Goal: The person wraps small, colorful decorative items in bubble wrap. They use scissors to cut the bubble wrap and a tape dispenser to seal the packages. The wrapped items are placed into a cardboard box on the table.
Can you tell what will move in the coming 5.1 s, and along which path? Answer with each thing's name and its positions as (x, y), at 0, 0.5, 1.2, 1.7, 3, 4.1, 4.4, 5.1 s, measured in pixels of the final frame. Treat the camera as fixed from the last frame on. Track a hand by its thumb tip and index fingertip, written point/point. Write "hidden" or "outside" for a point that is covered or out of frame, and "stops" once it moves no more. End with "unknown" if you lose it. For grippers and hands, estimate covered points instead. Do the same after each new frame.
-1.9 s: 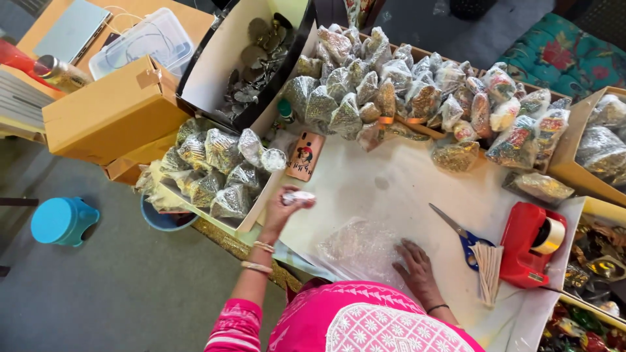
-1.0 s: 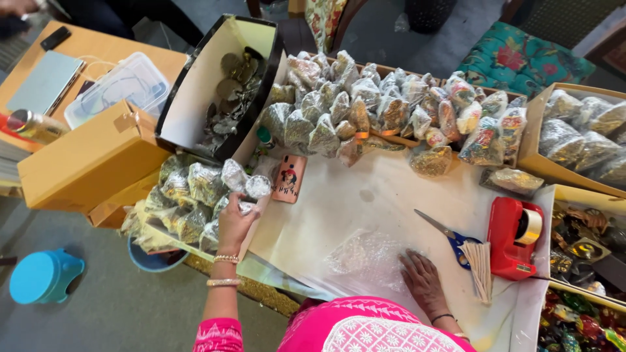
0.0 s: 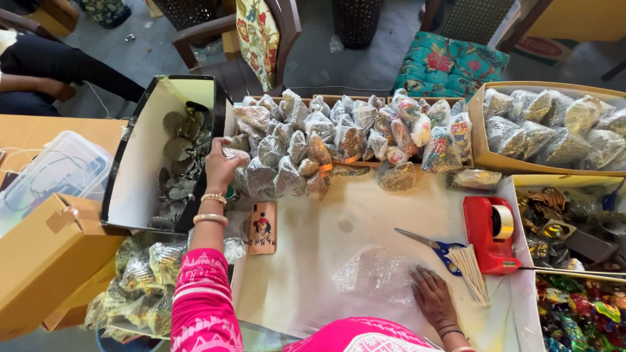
clear bubble wrap sheet: (374, 273) (374, 273) (374, 273) (374, 273) (374, 273) (393, 263) (389, 265) (382, 267)
left hand: (241, 156)/(228, 142) (246, 151)/(236, 136) (240, 157)/(241, 144) (238, 149)/(231, 133) (262, 158)/(262, 146) (364, 263)/(363, 241) (364, 256)/(358, 252) (369, 272)/(366, 269)
right hand: (414, 287)/(413, 271) (414, 288)/(413, 271) (414, 286)/(413, 269) (415, 287)/(414, 271) (416, 285)/(415, 269) (426, 280)/(431, 267) (428, 276)/(429, 263) (397, 280)/(400, 257)

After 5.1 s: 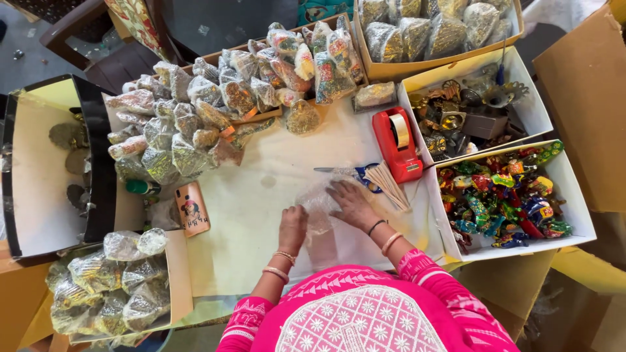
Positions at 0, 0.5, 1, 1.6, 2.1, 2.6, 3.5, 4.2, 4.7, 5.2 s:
clear bubble wrap sheet: (319, 205) (304, 203) (304, 193) (300, 188) (304, 179) (311, 176) (309, 175) stops
blue-handled scissors: (355, 172) (355, 172) (358, 169) (355, 172) (366, 174) (382, 175) (352, 221) (348, 213) stops
left hand: (306, 214)/(302, 212) (277, 216)/(272, 205) (302, 222)/(296, 200) (306, 206)/(294, 185) (313, 199)/(298, 176) (307, 196)/(300, 181) (312, 205)/(312, 188) stops
right hand: (330, 212)/(326, 191) (336, 210)/(333, 185) (377, 183)/(375, 169) (368, 182)/(364, 167) (368, 199)/(366, 174) (380, 194)/(380, 176) (354, 232)/(356, 235) (346, 221)/(351, 226) stops

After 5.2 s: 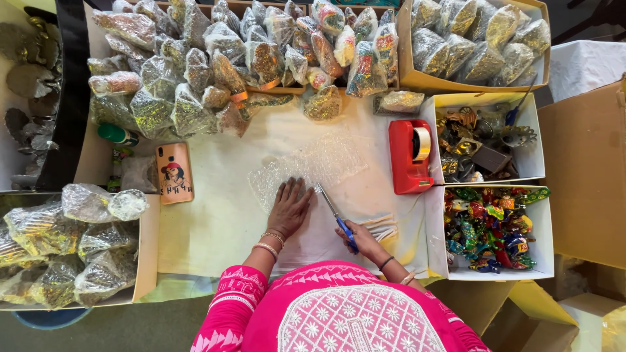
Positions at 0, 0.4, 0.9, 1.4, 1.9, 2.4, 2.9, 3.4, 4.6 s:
clear bubble wrap sheet: (307, 169) (307, 170) (305, 171) (303, 171) (300, 171) (294, 173) (288, 175) (285, 177) (307, 173)
blue-handled scissors: (338, 219) (337, 215) (333, 206) (331, 200) (327, 193) (323, 184) (322, 178) (351, 173) (362, 153)
right hand: (337, 229)/(340, 234) (335, 224)/(337, 229) (332, 216)/(337, 223) (329, 209)/(337, 216) (325, 202)/(331, 208) (322, 192)/(329, 198) (320, 186)/(328, 192) (352, 197)/(355, 184) (428, 217)/(431, 209)

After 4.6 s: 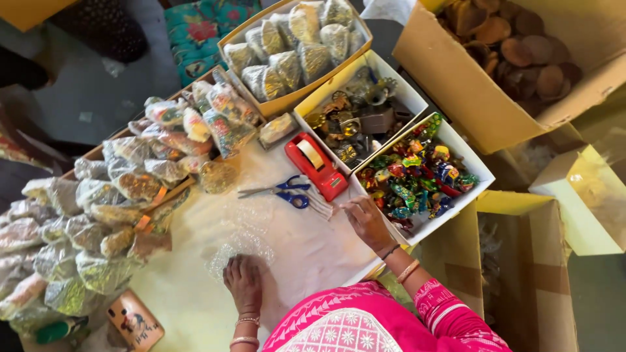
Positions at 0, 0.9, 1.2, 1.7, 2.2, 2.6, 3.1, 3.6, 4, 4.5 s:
bundle of white strips: (319, 203) (319, 203) (319, 203) (319, 203) (319, 203) (319, 203) (319, 203) (314, 200) (305, 218) (225, 282)
small copper figurine: hidden hidden hidden hidden (304, 126) (308, 192) (261, 262) (246, 277) stops
left hand: (255, 267)/(247, 256) (253, 269)/(244, 257) (260, 268)/(249, 255) (260, 268)/(250, 256) (257, 269)/(249, 259) (259, 268)/(247, 256) (261, 266)/(264, 255) (250, 283)/(253, 273) (241, 279)/(247, 269) (218, 283)/(249, 268)
right hand: (347, 212)/(343, 206) (325, 111)/(324, 101) (321, 111)/(318, 101) (325, 104)/(318, 101) (312, 126)/(303, 124) (314, 189)/(305, 189) (293, 238)/(290, 231) (327, 204)/(329, 201) (310, 233)/(315, 227) (242, 318)/(231, 312)

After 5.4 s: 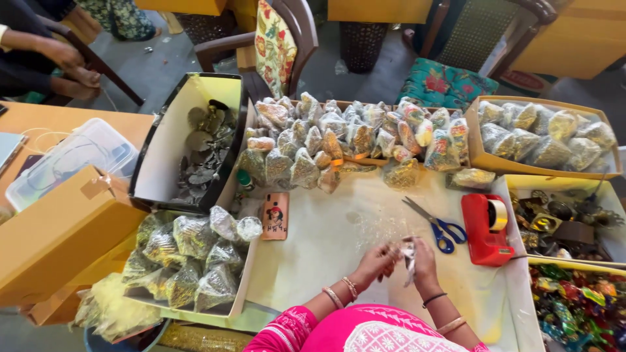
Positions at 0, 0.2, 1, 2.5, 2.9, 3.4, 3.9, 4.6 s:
clear bubble wrap sheet: (383, 231) (383, 231) (383, 231) (383, 231) (375, 242) (376, 243) (370, 241) (382, 244)
bundle of white strips: (408, 258) (398, 241) (416, 259) (468, 263) stops
small copper figurine: (393, 253) (387, 238) (395, 254) (382, 264) (383, 248) (384, 249) (386, 251) (389, 252)
left hand: (395, 248)/(396, 258) (392, 238)/(392, 233) (402, 254)/(398, 252) (383, 264)/(383, 259) (369, 271)/(363, 242) (370, 272)/(362, 242) (366, 250)/(352, 235) (381, 257)/(386, 246)
right hand: (415, 238)/(404, 239) (392, 249)/(394, 230) (404, 271)/(405, 243) (393, 266)/(383, 263) (383, 255)/(390, 246) (381, 265)/(389, 247) (388, 267)/(395, 244) (389, 266)/(392, 247)

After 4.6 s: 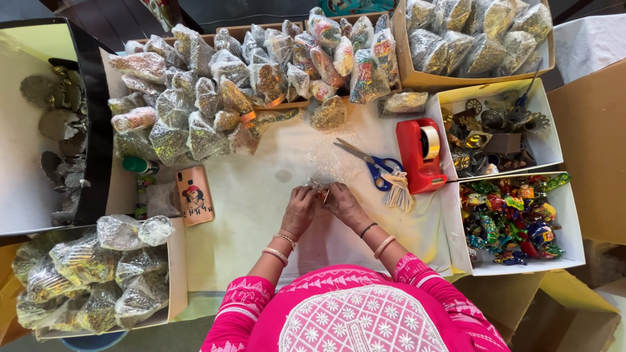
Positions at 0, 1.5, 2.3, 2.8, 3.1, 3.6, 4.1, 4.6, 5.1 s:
left hand: (315, 201)/(317, 189) (310, 210)/(317, 198) (300, 202)/(304, 197) (320, 187)/(320, 180) (322, 188)/(317, 178) (312, 180)/(313, 168) (319, 182)/(319, 179) (311, 191)/(319, 189) (312, 191)/(317, 189)

